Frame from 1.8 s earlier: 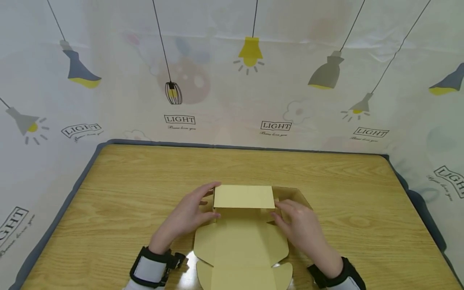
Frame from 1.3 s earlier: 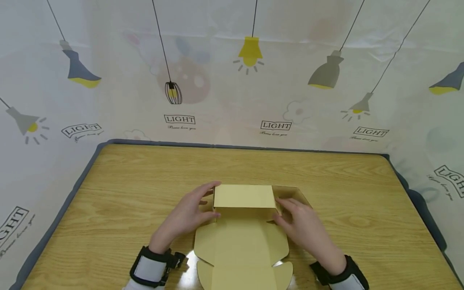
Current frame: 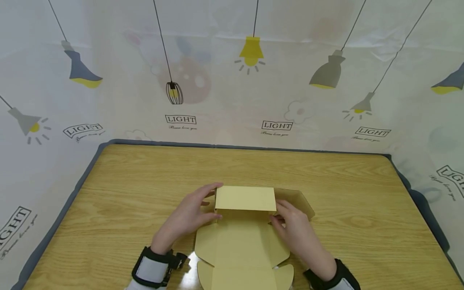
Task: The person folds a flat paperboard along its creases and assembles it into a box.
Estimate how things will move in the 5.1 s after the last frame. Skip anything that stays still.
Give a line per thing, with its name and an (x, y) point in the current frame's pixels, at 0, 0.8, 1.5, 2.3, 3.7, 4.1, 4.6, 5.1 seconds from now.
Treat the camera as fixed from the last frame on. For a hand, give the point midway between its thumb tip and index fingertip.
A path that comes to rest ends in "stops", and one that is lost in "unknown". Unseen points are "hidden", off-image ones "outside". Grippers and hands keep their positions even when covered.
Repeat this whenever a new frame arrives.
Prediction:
right hand: (267, 209) (278, 200) (289, 193) (283, 214) (282, 226) (278, 226) (274, 209) (265, 203)

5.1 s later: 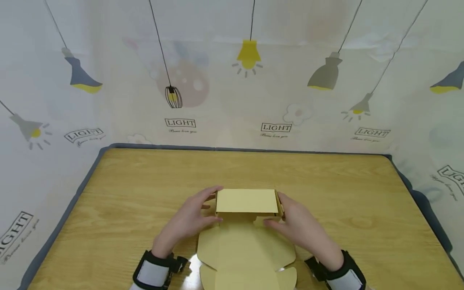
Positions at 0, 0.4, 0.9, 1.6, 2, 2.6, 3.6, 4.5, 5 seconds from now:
yellow paperboard box: (246, 232) (248, 233) (250, 235) (253, 236) (254, 236) (257, 237) (252, 238) (253, 237) (249, 230)
left hand: (224, 200) (226, 201) (228, 202) (231, 204) (231, 204) (233, 205) (231, 204) (231, 204) (223, 197)
right hand: (265, 205) (268, 206) (273, 204) (278, 203) (279, 202) (283, 204) (276, 211) stops

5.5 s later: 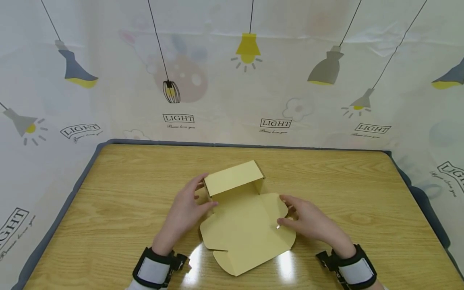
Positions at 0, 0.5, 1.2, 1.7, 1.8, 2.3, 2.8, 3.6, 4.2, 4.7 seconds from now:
yellow paperboard box: (244, 216) (245, 213) (251, 218) (252, 217) (252, 218) (254, 220) (252, 218) (259, 219) (263, 220) (264, 221)
left hand: (214, 186) (214, 186) (225, 192) (227, 204) (226, 203) (236, 182) (247, 177) (230, 199) (225, 190) (231, 193)
right hand: (276, 205) (280, 200) (282, 195) (273, 179) (277, 178) (299, 212) (289, 227) (278, 185) (290, 183) (299, 222)

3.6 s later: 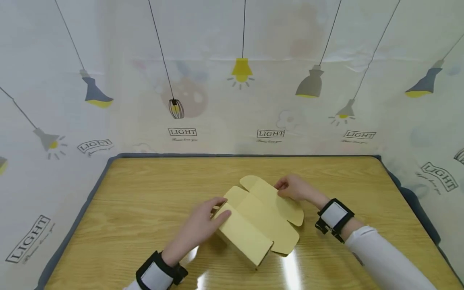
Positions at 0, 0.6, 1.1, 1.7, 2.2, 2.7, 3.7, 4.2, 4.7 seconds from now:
yellow paperboard box: (258, 222) (263, 224) (263, 223) (257, 215) (250, 212) (246, 204) (242, 203) stops
left hand: (231, 203) (226, 194) (232, 198) (223, 197) (216, 189) (210, 186) stops
right hand: (275, 190) (287, 187) (296, 223) (288, 204) (284, 190) (280, 182) (278, 186) stops

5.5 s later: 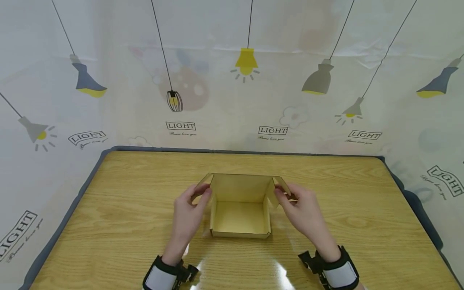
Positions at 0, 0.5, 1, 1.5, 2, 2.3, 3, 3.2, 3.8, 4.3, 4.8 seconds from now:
yellow paperboard box: (241, 205) (241, 208) (241, 208) (241, 208) (241, 209) (240, 210) (239, 211) (240, 211) (240, 212) (241, 214) (241, 216)
left hand: (213, 187) (215, 188) (217, 189) (218, 189) (217, 190) (216, 185) (222, 194) (224, 197) (226, 201) (229, 206) (230, 211)
right hand: (272, 188) (270, 185) (269, 188) (267, 193) (267, 197) (269, 192) (264, 193) (263, 196) (261, 202) (257, 207) (256, 213)

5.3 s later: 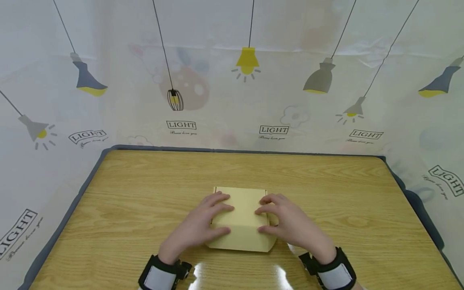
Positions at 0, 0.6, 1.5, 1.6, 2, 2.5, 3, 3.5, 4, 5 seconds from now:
yellow paperboard box: (241, 217) (241, 217) (243, 213) (244, 213) (244, 212) (247, 215) (250, 215) (251, 215) (249, 215) (241, 212)
left hand: (233, 215) (234, 217) (235, 218) (235, 219) (236, 221) (238, 222) (239, 220) (237, 216) (232, 214) (223, 207)
right hand: (257, 218) (255, 215) (255, 212) (255, 212) (255, 212) (258, 212) (261, 211) (263, 208) (261, 206) (258, 211)

